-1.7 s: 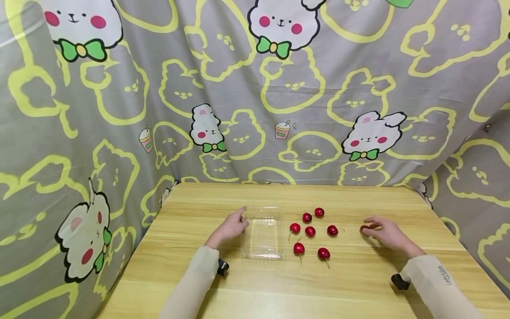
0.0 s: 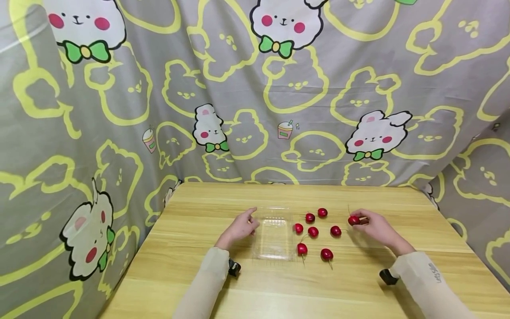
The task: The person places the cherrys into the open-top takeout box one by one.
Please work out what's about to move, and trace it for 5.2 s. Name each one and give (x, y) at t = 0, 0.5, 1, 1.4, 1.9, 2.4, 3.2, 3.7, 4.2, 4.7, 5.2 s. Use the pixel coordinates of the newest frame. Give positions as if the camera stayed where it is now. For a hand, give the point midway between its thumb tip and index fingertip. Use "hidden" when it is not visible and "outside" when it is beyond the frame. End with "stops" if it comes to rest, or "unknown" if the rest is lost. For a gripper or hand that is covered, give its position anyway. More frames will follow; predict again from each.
red cherry: (354, 220) (344, 214) (334, 212) (325, 209) (313, 209) (298, 209) (281, 217) (275, 219) (272, 222) (268, 225) (268, 224)
right hand: (353, 222) (343, 217) (333, 211) (324, 210) (312, 211) (296, 211) (279, 221) (273, 222) (270, 224) (270, 226) (267, 227)

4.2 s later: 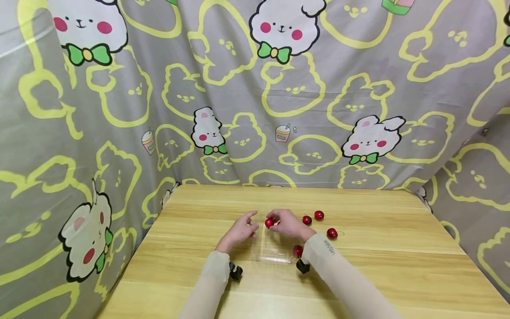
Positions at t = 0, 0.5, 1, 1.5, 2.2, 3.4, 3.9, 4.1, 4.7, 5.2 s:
right hand: (268, 225) (268, 227) (265, 229) (265, 227) (267, 224) (268, 225) (274, 222) (279, 222) (310, 217) (330, 224)

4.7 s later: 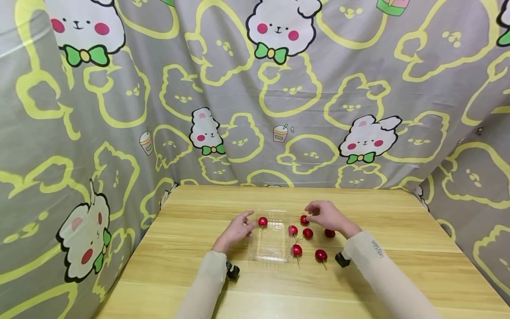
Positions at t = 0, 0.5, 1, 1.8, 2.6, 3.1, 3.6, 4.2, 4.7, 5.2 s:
red cherry: (329, 233) (329, 233) (330, 232) (330, 225) (316, 217) (308, 214) (296, 214) (282, 218) (271, 224) (269, 227)
right hand: (307, 217) (327, 223) (329, 232) (328, 230) (313, 219) (308, 215) (295, 217) (281, 220) (271, 227) (269, 229)

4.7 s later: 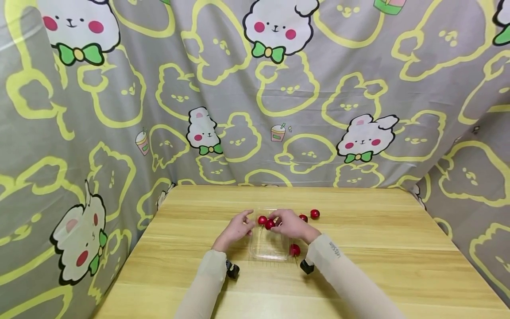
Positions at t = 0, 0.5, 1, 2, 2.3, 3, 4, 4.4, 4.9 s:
red cherry: (269, 224) (267, 227) (265, 226) (263, 228) stops

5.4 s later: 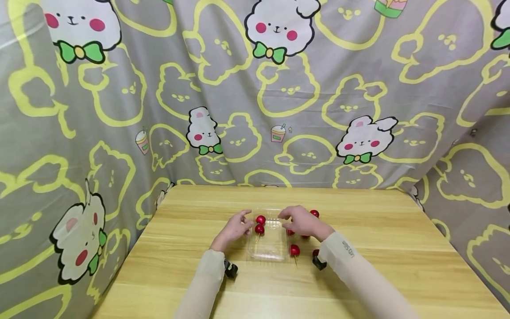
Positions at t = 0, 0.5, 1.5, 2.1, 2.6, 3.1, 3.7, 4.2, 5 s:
red cherry: (316, 253) (316, 253) (320, 255) (315, 244) (301, 229) (283, 225) (268, 230) (265, 235) (261, 237)
right hand: (281, 224) (303, 230) (319, 260) (313, 248) (299, 232) (281, 229) (266, 234) (262, 238) (260, 242)

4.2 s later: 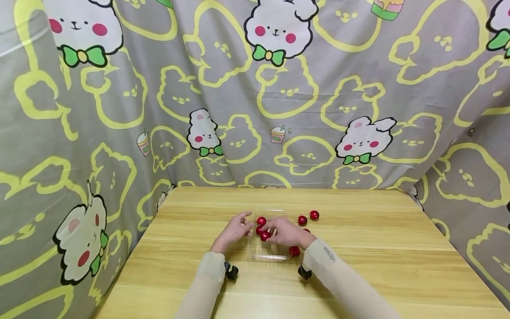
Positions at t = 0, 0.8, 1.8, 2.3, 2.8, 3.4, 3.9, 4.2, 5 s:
right hand: (263, 239) (261, 242) (259, 242) (259, 242) (259, 241) (259, 240) (281, 223) (300, 218) (313, 215)

